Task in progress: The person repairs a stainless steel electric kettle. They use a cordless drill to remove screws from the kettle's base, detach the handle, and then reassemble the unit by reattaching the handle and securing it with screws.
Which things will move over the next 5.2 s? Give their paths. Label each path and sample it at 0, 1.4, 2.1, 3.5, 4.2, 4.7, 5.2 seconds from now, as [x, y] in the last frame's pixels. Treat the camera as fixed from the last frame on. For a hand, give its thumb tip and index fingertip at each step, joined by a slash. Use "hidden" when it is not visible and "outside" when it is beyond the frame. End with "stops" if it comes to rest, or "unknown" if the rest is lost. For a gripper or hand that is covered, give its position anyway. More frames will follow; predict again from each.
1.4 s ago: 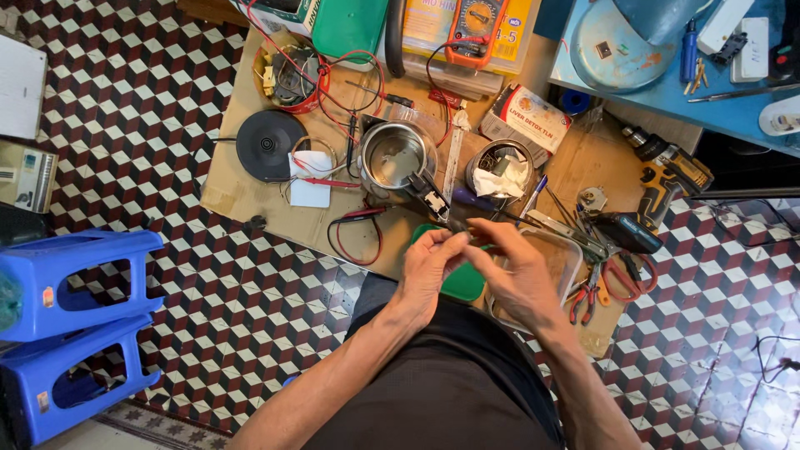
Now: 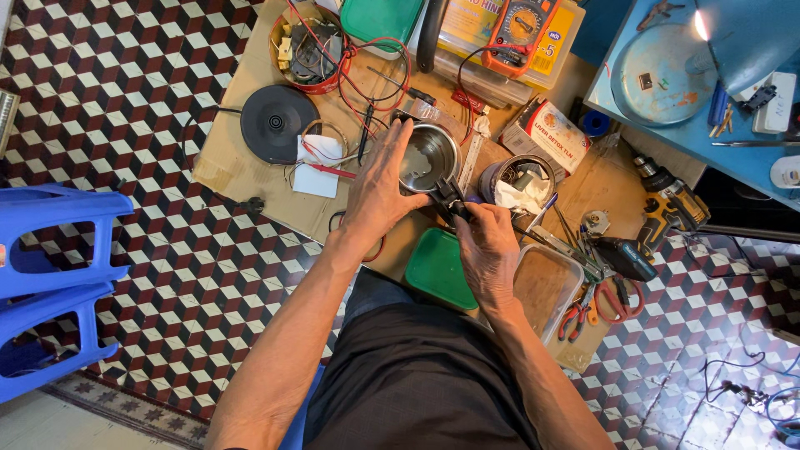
left hand: [426, 202]/[407, 120] [424, 202]/[407, 122] [425, 201]/[407, 121] [437, 214]/[401, 121] [452, 211]/[403, 126] stops

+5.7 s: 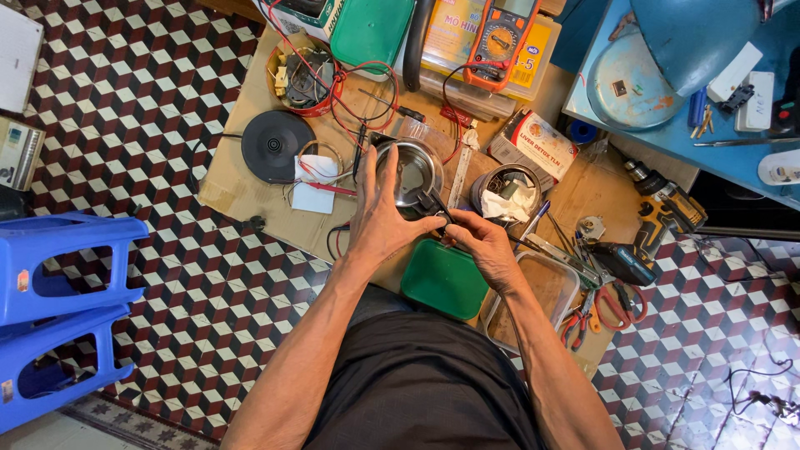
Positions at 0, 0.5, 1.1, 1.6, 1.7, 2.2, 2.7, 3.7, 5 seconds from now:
stainless steel electric kettle: [411, 176] [411, 176] [412, 177] [411, 173] [413, 175] [393, 171] [393, 171] [393, 171] [388, 191]
black kettle lid with handle cover: [414, 42] [414, 42] [414, 42] [414, 42] [414, 42] [414, 42] [418, 30] outside [399, 190]
left hand: [442, 226]/[390, 145] [441, 228]/[389, 143] [424, 196]/[388, 143] [412, 187]/[390, 144] [412, 186]/[391, 143] [389, 171]/[382, 139] [431, 37]/[409, 21] [432, 132]/[446, 99] [389, 171]/[406, 163]
right hand: [451, 229]/[445, 215] [460, 221]/[446, 211] [451, 225]/[444, 213] [450, 218]/[446, 205] [449, 218]/[447, 206] [468, 227]/[470, 208] [492, 319]/[496, 313] [418, 115]/[459, 69] [437, 256]/[454, 224]

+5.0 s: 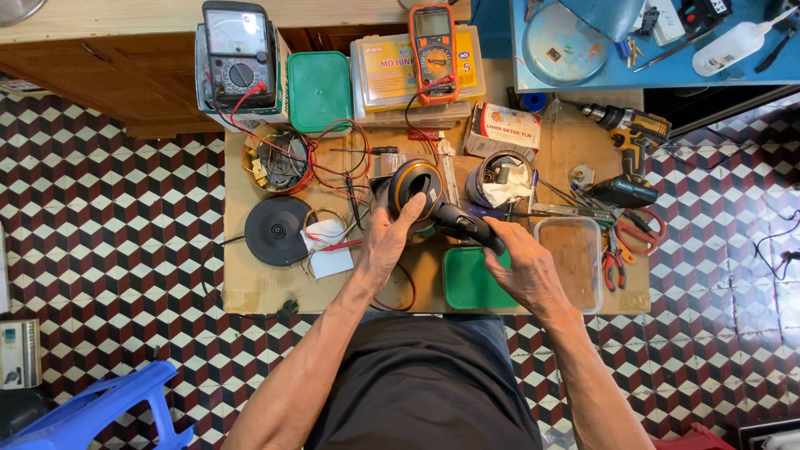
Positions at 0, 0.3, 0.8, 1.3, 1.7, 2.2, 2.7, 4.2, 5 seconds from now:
stainless steel electric kettle: [416, 217] [412, 216] [409, 216] [411, 215] [413, 216] [406, 209] [416, 210] [433, 246] [443, 266]
black kettle lid with handle cover: [438, 209] [434, 210] [434, 211] [434, 212] [437, 213] [456, 220] [479, 230] [458, 197] [462, 204]
left hand: [419, 198]/[424, 186] [415, 198]/[417, 185] [430, 209]/[424, 208] [427, 202]/[422, 201] [431, 207]/[427, 204] [470, 248]/[445, 199] [420, 246]/[406, 201] [425, 223]/[420, 204] [449, 227]/[441, 228]
right hand: [487, 251]/[489, 217] [480, 249]/[482, 218] [470, 246]/[472, 216] [469, 245]/[472, 217] [463, 243]/[468, 213] [471, 247]/[471, 223] [480, 248]/[474, 243] [479, 244]/[488, 212] [502, 261]/[507, 233]

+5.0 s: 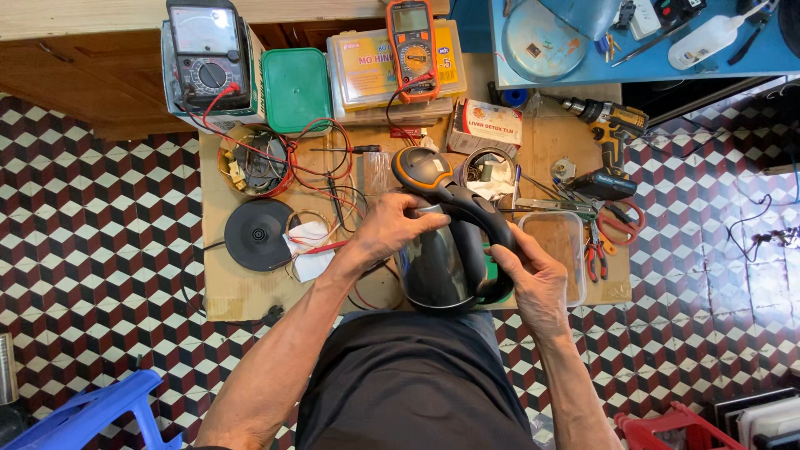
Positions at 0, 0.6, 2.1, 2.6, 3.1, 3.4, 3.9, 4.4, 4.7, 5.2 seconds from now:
stainless steel electric kettle: [438, 260] [457, 274] [503, 236] stops
black kettle lid with handle cover: [455, 198] [481, 208] [533, 165] [536, 164] [536, 165] [540, 165] [542, 164] [546, 163] [547, 163] [561, 155]
left hand: [443, 220]/[435, 222] [481, 222]/[463, 204] [511, 162]/[501, 145] [520, 177]/[516, 158] [514, 178]/[507, 157] [514, 179]/[507, 157] [507, 174]/[502, 156] [503, 171]/[498, 154] [501, 170]/[495, 154] [510, 178]/[500, 151]
right hand: [497, 253]/[501, 224] [528, 240]/[513, 230] [569, 197]/[549, 185] [574, 195]/[557, 181] [574, 190]/[564, 173] [577, 189]/[565, 170] [577, 189]/[567, 169] [576, 179]/[565, 162] [580, 179]/[569, 162] [590, 175]/[578, 162]

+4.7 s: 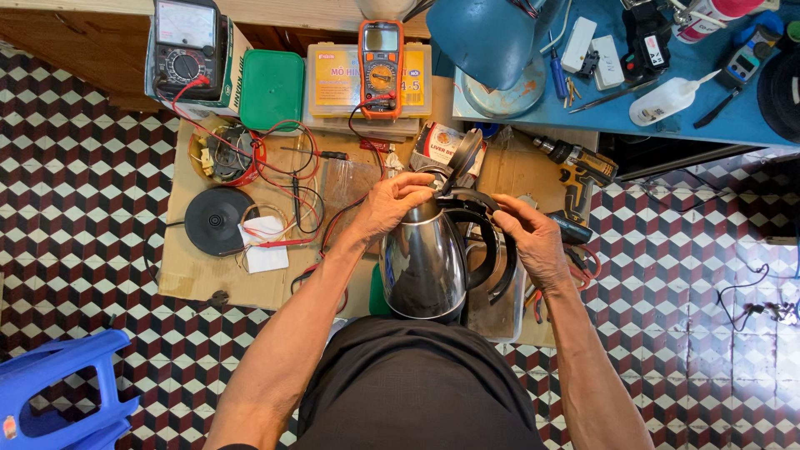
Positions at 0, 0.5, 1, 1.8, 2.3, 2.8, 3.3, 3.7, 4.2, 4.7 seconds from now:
black kettle lid with handle cover: [474, 195] [494, 190] [505, 201] [485, 190] [471, 195] [476, 200] [483, 194] [494, 199] [508, 206] [500, 204]
left hand: [427, 195]/[430, 178] [432, 204]/[432, 177] [430, 207]/[436, 197] [419, 204]/[425, 172] [427, 209]/[433, 178] [436, 206]/[441, 198] [440, 211]/[445, 200] [435, 215]/[434, 187] [455, 254]/[424, 244] [442, 255]/[404, 248]
right hand: [500, 216]/[498, 198] [516, 214]/[511, 199] [531, 215]/[512, 200] [509, 219]/[507, 199] [497, 225]/[496, 203] [496, 236]/[498, 212] [476, 216]/[474, 206] [474, 223]/[474, 213] [490, 233]/[489, 223] [479, 232]/[481, 224]

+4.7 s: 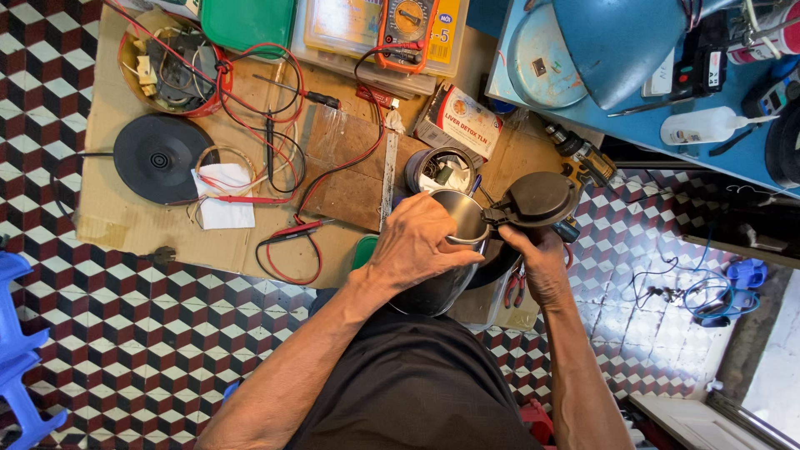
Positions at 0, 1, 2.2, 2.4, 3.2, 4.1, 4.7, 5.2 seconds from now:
stainless steel electric kettle: [444, 262] [431, 274] [446, 286] [451, 294] [452, 314] [455, 316] [452, 312] [463, 308]
black kettle lid with handle cover: [535, 204] [429, 230] [449, 289] [457, 297] [461, 315] [461, 317] [459, 313] [468, 312]
left hand: [477, 264]/[434, 249] [429, 280]/[401, 238] [454, 319]/[389, 251] [479, 366]/[412, 287] [475, 377]/[416, 316] [473, 372]/[418, 315] [472, 363]/[414, 311] [476, 315]/[459, 273]
right hand: [507, 232]/[506, 219] [465, 276]/[472, 245] [460, 352]/[454, 334] [457, 352]/[450, 332] [452, 363]/[446, 337] stops

